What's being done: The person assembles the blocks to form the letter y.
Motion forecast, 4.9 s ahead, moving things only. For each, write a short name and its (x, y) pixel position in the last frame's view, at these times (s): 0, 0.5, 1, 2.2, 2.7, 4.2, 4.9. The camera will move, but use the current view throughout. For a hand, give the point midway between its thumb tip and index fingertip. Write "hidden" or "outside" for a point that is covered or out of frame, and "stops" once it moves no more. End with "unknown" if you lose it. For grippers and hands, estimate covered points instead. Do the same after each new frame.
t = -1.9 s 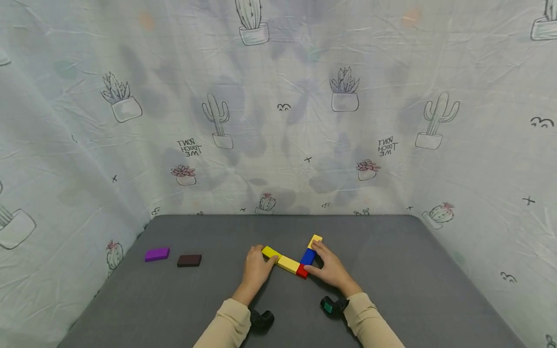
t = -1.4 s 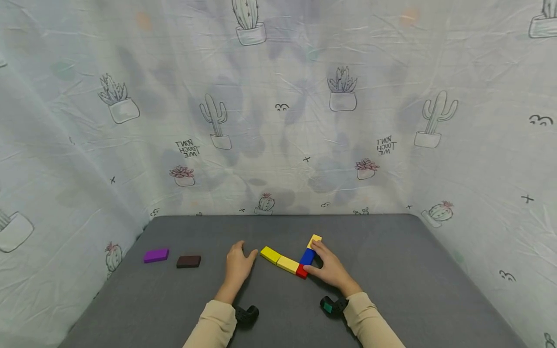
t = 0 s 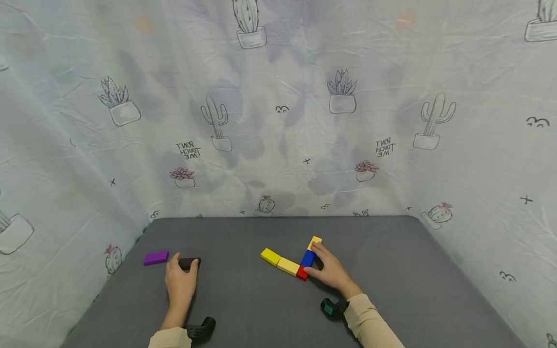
dark brown block: (189, 263) (189, 263) (189, 263) (196, 262) (209, 263) (278, 285) (292, 289)
left hand: (182, 259) (179, 267) (181, 267) (188, 266) (202, 265) (276, 287) (289, 289)

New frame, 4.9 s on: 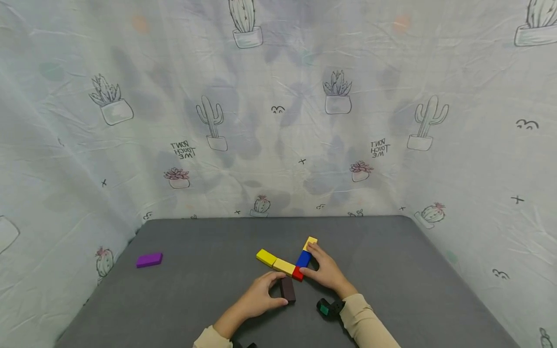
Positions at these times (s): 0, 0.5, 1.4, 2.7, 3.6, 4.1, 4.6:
left hand: (286, 290) (290, 292) (287, 292) (289, 290) (273, 282) (242, 270) (186, 262)

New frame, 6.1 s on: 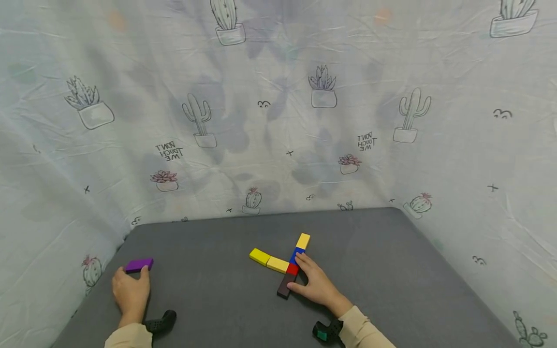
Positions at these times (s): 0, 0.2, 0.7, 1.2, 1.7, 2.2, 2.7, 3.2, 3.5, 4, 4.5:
purple block: (138, 265) (140, 261) (141, 260) (141, 262) (139, 268) (141, 265) (151, 263) (178, 254) (197, 251) (222, 254) (242, 262)
left hand: (123, 271) (126, 267) (131, 267) (130, 267) (127, 273) (128, 269) (140, 267) (170, 259) (189, 256) (215, 257) (238, 265)

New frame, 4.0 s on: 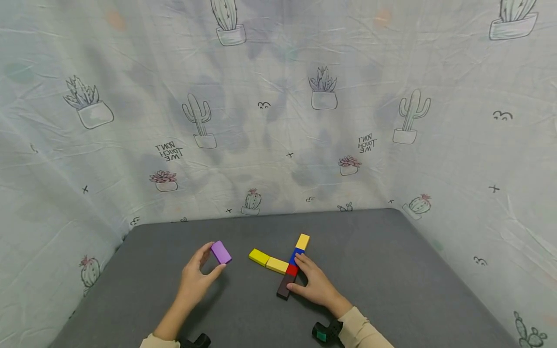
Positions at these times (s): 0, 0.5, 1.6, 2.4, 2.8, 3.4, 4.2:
purple block: (221, 253) (241, 261) (275, 304) (276, 308) stops
left hand: (214, 256) (237, 264) (272, 304) stops

